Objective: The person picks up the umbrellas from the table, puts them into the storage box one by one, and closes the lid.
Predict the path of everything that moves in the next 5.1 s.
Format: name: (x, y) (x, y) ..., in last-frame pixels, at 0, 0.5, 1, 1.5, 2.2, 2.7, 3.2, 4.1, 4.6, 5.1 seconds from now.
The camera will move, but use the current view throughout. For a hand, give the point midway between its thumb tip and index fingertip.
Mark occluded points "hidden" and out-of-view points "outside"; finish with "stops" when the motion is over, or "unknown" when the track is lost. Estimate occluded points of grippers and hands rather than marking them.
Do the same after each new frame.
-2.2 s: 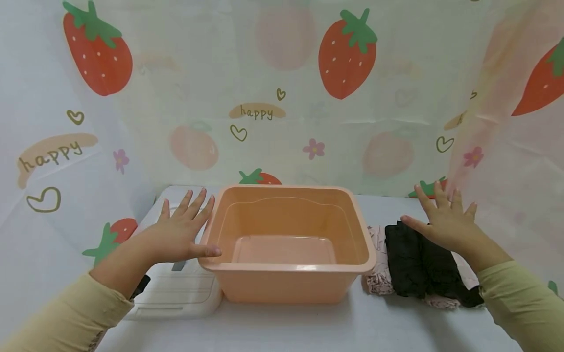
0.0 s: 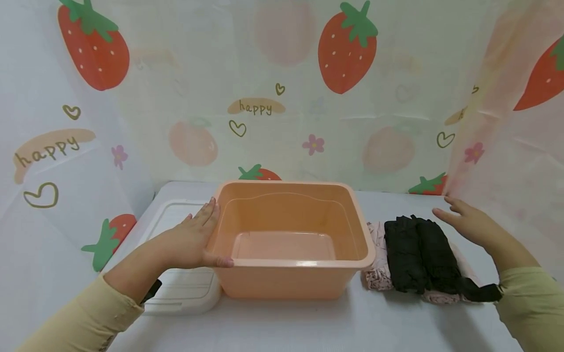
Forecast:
black folded umbrella with strap: (438, 255) (438, 255) (438, 255) (438, 255) (437, 254) (438, 252) (436, 239) (434, 216) (424, 191) (398, 172)
right hand: (424, 201) (433, 222) (429, 233) (428, 236) (426, 234) (423, 234) unknown

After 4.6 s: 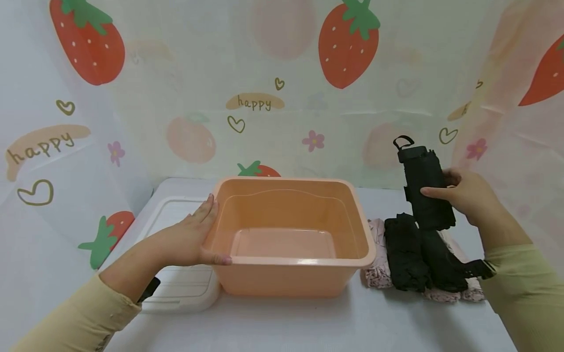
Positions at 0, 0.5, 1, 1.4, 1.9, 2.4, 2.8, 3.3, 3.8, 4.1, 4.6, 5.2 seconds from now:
black folded umbrella with strap: (426, 189) (401, 169) (363, 160) (326, 165) (296, 178) (274, 185) (270, 198) (266, 220) (253, 220) (248, 220) (246, 221) (264, 241)
right hand: (414, 180) (389, 164) (354, 157) (319, 162) (292, 176) (271, 183) (266, 192) (259, 210) (247, 208) (242, 207) (241, 207) (244, 187)

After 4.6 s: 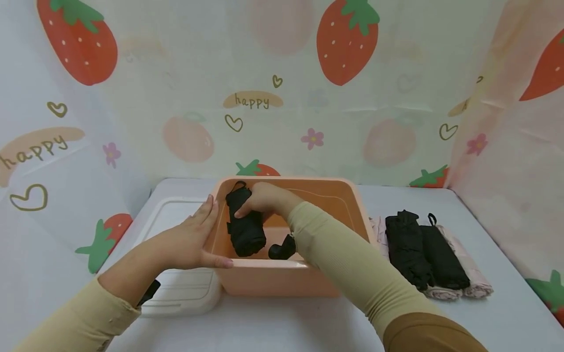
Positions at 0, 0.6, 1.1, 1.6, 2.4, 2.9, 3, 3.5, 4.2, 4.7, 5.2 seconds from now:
black folded umbrella with strap: (246, 222) (264, 242) stops
right hand: (240, 207) (242, 187) (245, 184) (244, 172) (291, 142) (365, 144) (378, 148) (420, 186) (438, 227) (434, 234) (432, 232)

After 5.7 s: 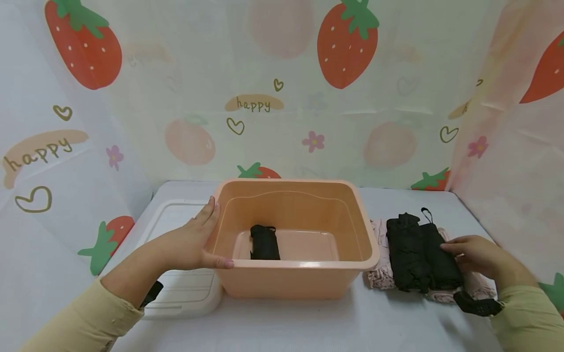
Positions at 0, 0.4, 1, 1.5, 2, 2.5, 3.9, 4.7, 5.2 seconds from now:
black umbrella in smooth sleeve: (441, 257) (440, 258) (446, 249) (451, 236) (440, 202) (404, 173) (312, 174) (277, 195) (261, 205)
right hand: (426, 242) (425, 245) (431, 240) (435, 229) (425, 197) (392, 169) (306, 172) (273, 191) (257, 199)

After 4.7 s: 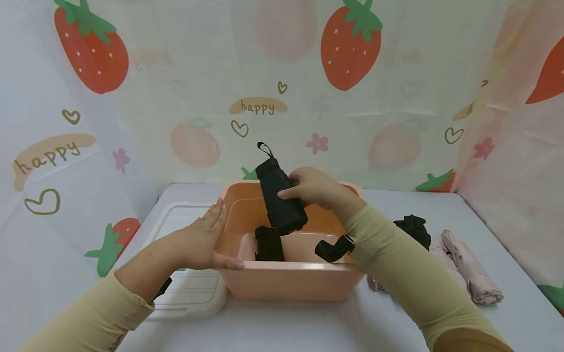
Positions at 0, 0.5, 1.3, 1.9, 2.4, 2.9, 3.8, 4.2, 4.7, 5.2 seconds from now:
black umbrella in smooth sleeve: (281, 197) (266, 207) (252, 214) (250, 217) (257, 246) stops
right hand: (277, 192) (261, 201) (249, 208) (247, 205) (249, 192) (249, 191) (295, 162) (323, 156) (374, 165) (425, 197)

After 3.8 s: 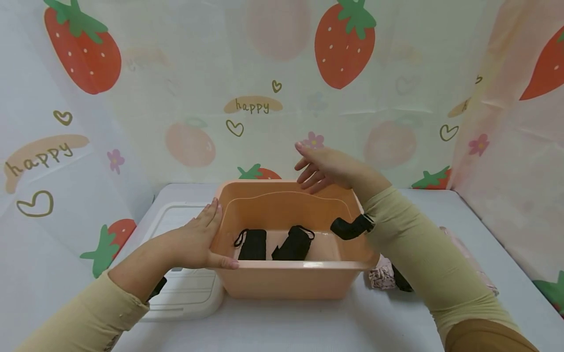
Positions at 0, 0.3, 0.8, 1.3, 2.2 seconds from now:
right hand: (290, 161) (318, 154) (368, 163) (420, 195) (455, 236)

